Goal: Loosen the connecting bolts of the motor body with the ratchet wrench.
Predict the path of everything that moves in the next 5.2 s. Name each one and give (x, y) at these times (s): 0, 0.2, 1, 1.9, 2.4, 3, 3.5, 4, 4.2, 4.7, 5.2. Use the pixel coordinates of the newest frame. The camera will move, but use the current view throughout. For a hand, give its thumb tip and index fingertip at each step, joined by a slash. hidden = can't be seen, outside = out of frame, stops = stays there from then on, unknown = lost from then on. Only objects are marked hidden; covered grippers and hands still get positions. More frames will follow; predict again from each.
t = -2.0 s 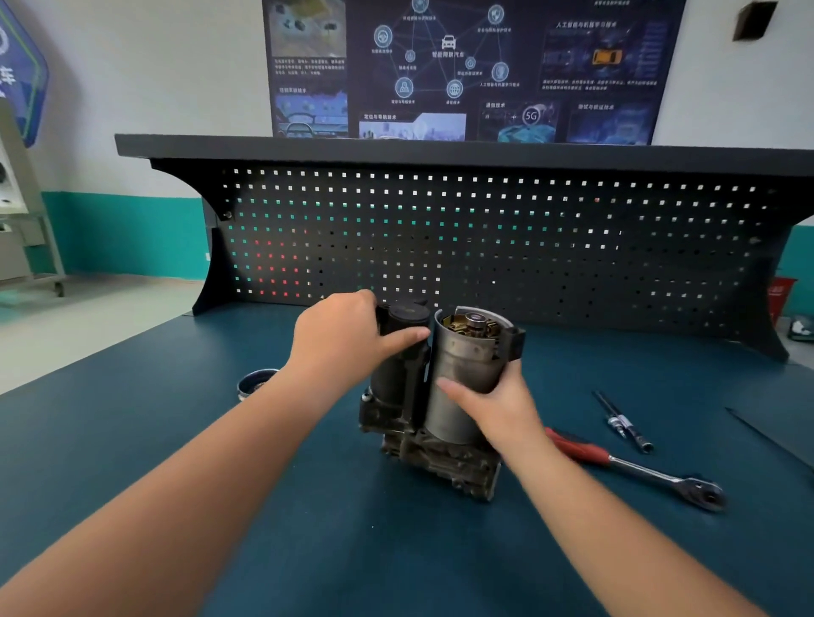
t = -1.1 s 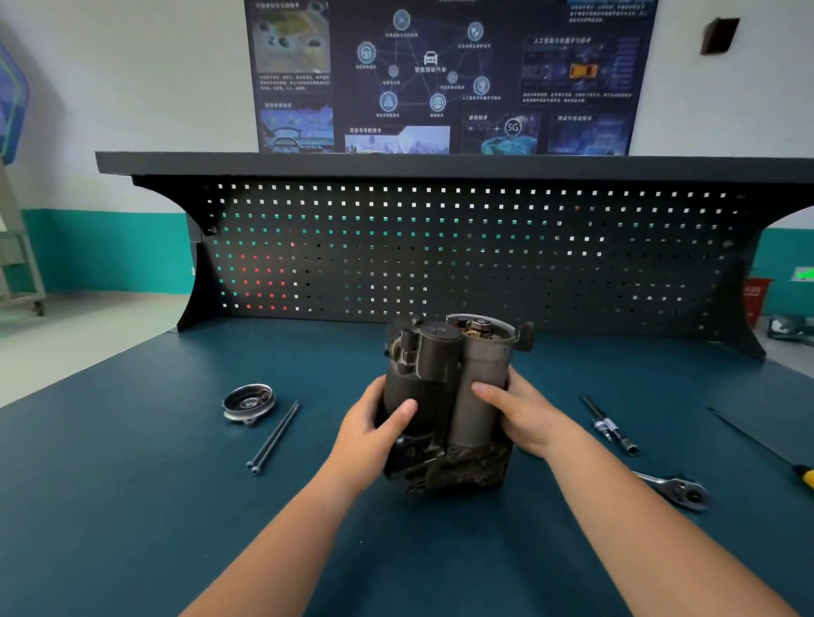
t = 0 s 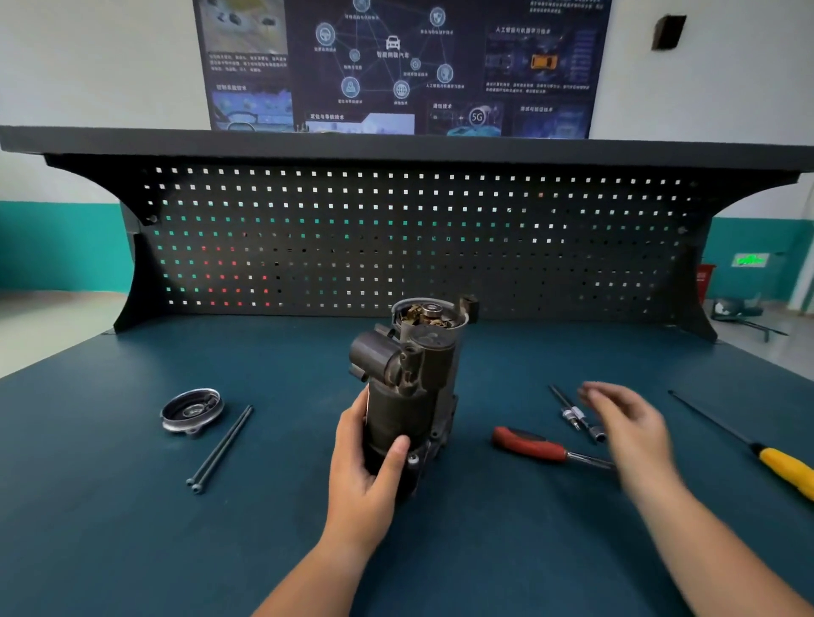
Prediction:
black and silver motor assembly: (412, 388) (411, 391) (409, 386) (437, 428) (386, 426) (384, 436) (379, 435) (384, 477) (394, 467) (405, 460) (395, 435)
left hand: (403, 437)/(378, 385) (407, 435)/(377, 387) (431, 460)/(412, 422) (423, 507)/(437, 443) (373, 507)/(392, 431) (387, 513)/(388, 439) (385, 517)/(385, 442) (338, 548)/(382, 456) (360, 475)/(417, 406) (401, 431)/(447, 380) (489, 563)/(391, 424)
right hand: (587, 397)/(580, 391) (625, 409)/(612, 405) (533, 448)/(536, 408) (514, 363)/(470, 385) (453, 392)/(431, 403) (463, 416)/(441, 416) (465, 401)/(460, 386) (419, 452)/(404, 427) (445, 451)/(423, 469) (510, 385)/(465, 385) (464, 418)/(432, 411)

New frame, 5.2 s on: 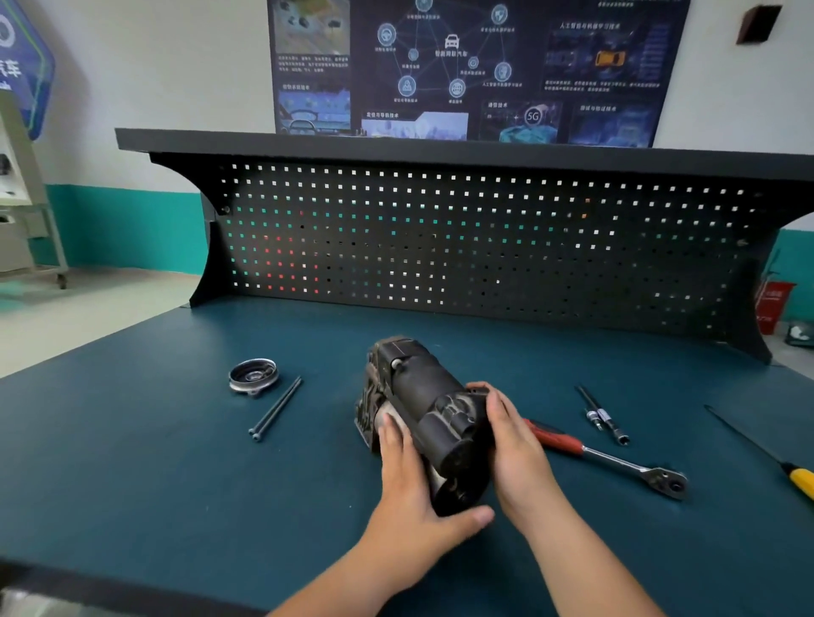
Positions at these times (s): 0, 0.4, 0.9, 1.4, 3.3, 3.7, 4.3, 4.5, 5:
black and silver motor assembly: (425, 413) (398, 420) (436, 406) (449, 402) stops
red-handled ratchet wrench: (598, 454) (598, 454) (598, 454) (598, 454) hidden hidden hidden (706, 518) (621, 415)
steel extension bar: (603, 415) (603, 415) (603, 415) (603, 415) (603, 415) (603, 415) (603, 415) (603, 415) (591, 403)
left hand: (494, 515)/(421, 397) (392, 507)/(384, 420) (434, 473)/(439, 402) (422, 451)/(432, 410) unknown
right hand: (485, 396)/(458, 390) (420, 412)/(415, 392) (458, 410)/(457, 380) (462, 454)/(466, 414) unknown

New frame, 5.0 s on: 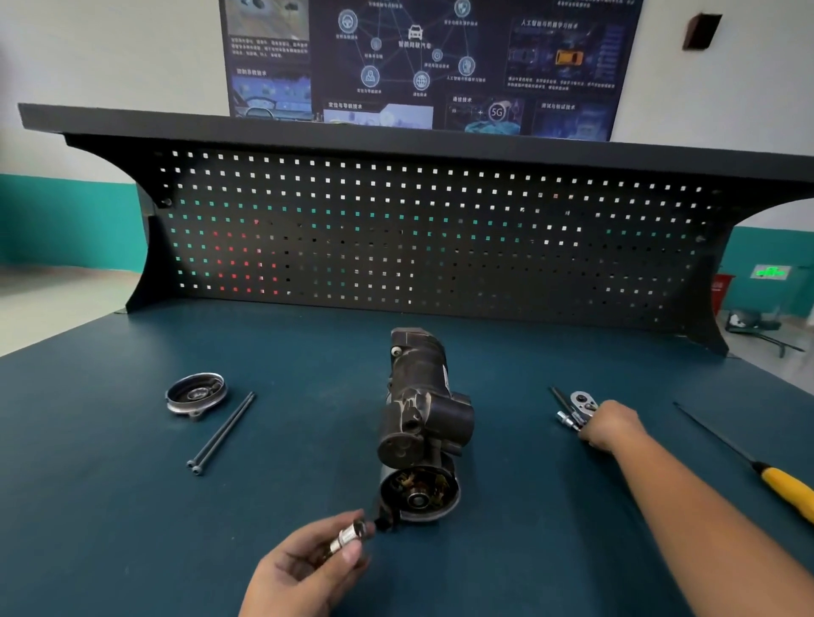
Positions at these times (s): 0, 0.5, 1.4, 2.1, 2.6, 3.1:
red-handled ratchet wrench: (595, 417) (688, 479) hidden outside outside outside
steel extension bar: (567, 407) (629, 428) hidden outside (325, 563) outside
chrome bit socket: (347, 537) (345, 538) hidden (359, 589) (211, 604) outside
right hand: (585, 436)/(596, 432) (638, 442)/(654, 449) unknown

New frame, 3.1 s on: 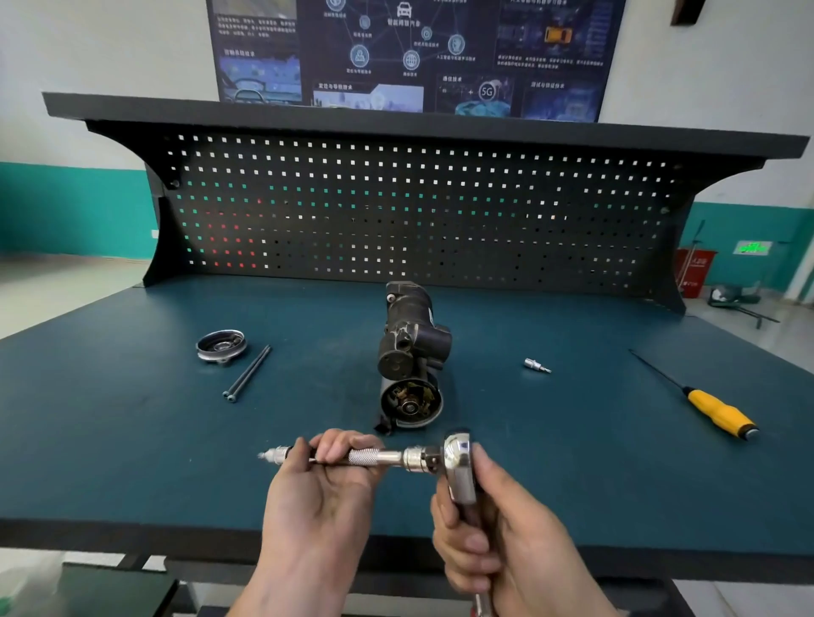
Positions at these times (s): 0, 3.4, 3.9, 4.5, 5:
red-handled ratchet wrench: (481, 592) hidden (481, 410) (442, 417) (454, 441)
steel extension bar: (366, 457) (395, 366) (387, 344) stops
chrome bit socket: (275, 455) (393, 305) (386, 290) (391, 298) (388, 299)
left hand: (313, 430)/(309, 447) (389, 315)/(391, 307) (407, 340)/(376, 379) (417, 347)/(414, 368) (407, 347)/(402, 368)

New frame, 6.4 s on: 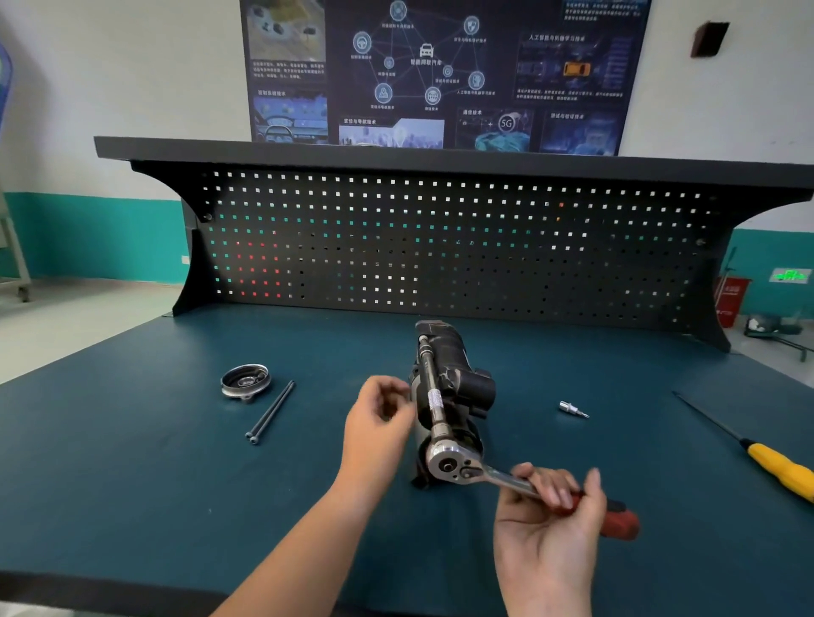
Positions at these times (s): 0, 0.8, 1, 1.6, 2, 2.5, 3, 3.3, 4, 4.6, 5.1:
black and silver motor assembly: (453, 391) (452, 379) (450, 380) (466, 380) (452, 386) stops
red-handled ratchet wrench: (532, 491) (531, 487) (530, 489) (544, 392) (545, 462) (522, 496) (534, 422) (442, 375) (547, 458) (553, 448) (559, 439)
steel extension bar: (434, 396) (432, 390) (425, 396) (459, 402) (425, 408) (420, 404) (424, 406) (423, 410) (431, 396) stops
chrome bit socket: (425, 347) (426, 346) (423, 346) (454, 349) (426, 349) (421, 349) (418, 351) (421, 350) (426, 348) stops
left hand: (410, 402)/(409, 391) (475, 381)/(451, 373) (478, 380)/(454, 375) (488, 382)/(476, 387) (448, 421)/(426, 383) (434, 426)/(441, 441) (438, 426)/(454, 442) (438, 412)/(454, 429) (430, 396)/(447, 416) unknown
right hand: (601, 464)/(576, 494) (565, 445)/(571, 490) (559, 431)/(564, 473) (539, 312)/(565, 381) (583, 406)/(579, 455) (574, 459)/(569, 496) (541, 351)/(555, 397) (390, 316)/(434, 348) (534, 527)/(521, 469) unknown

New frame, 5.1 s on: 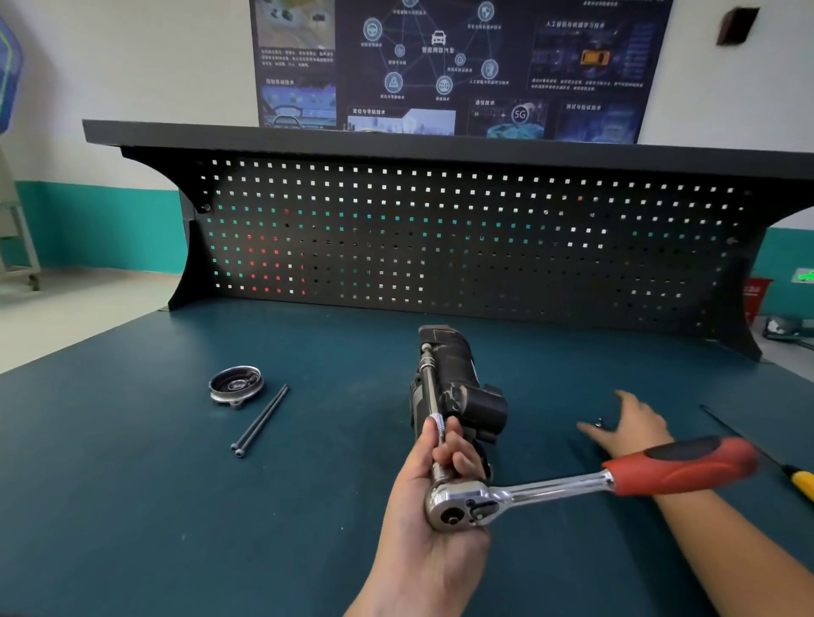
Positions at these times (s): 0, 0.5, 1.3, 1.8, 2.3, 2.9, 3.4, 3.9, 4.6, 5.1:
red-handled ratchet wrench: (589, 483) (598, 493) (471, 436) (561, 512) (605, 511) (602, 506) (603, 510) (606, 495) stops
steel extension bar: (434, 415) (438, 417) (423, 420) (417, 461) (435, 433) (438, 426) stops
chrome bit socket: (427, 356) (428, 360) (426, 363) (402, 405) (427, 367) stops
chrome bit socket: (600, 424) (616, 443) (616, 443) (616, 443) (616, 443) (616, 443) (616, 443) hidden hidden hidden
left hand: (439, 418)/(458, 424) (452, 412)/(465, 428) (434, 443)/(452, 448) (425, 454)/(450, 460) (442, 432)/(476, 447) (444, 426)/(480, 440) stops
right hand: (584, 424)/(619, 396) (672, 457)/(584, 434) (428, 365)/(448, 352) (591, 442)/(605, 480) (656, 432)/(666, 489) (643, 431)/(655, 481) (646, 437)/(658, 487) (648, 410)/(669, 481) (641, 420)/(656, 473) (650, 422)/(658, 474)

